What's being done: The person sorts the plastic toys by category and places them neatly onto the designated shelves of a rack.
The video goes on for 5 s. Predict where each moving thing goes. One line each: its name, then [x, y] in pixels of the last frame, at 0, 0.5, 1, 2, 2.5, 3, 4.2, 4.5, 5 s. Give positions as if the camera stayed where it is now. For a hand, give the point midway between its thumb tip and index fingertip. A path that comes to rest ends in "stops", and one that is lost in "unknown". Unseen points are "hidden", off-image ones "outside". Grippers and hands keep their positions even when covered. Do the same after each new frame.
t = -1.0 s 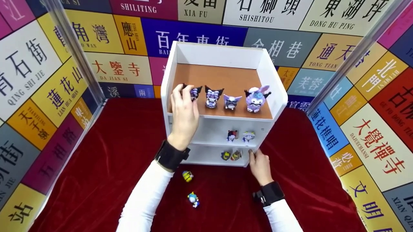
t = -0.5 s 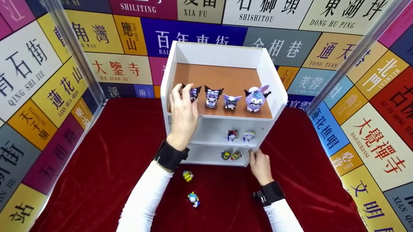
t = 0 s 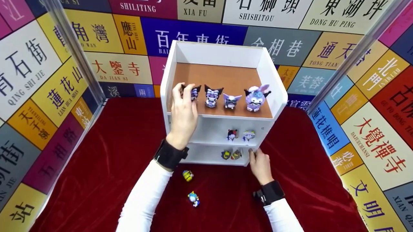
yellow minion toy: [188, 175] [188, 175] [188, 175] [188, 175] [188, 175] [188, 175] [191, 177] [203, 167] [205, 145]
left hand: [198, 90] [199, 90] [201, 106] [195, 91] [195, 91] [196, 105] [196, 174] [212, 163] [211, 140]

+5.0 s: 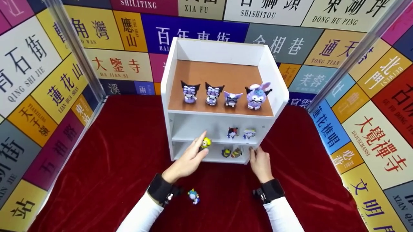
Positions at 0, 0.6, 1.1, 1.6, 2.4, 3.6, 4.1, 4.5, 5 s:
yellow minion toy: [205, 143] [209, 166] [212, 152] stops
blue and white figurine: [194, 196] [194, 196] [194, 196] [194, 196] [194, 196] [195, 196] [199, 190] [210, 152] [213, 134]
left hand: [211, 137] [220, 163] [221, 150] [221, 151] [221, 149] [203, 192] [203, 186] [219, 151] [219, 130]

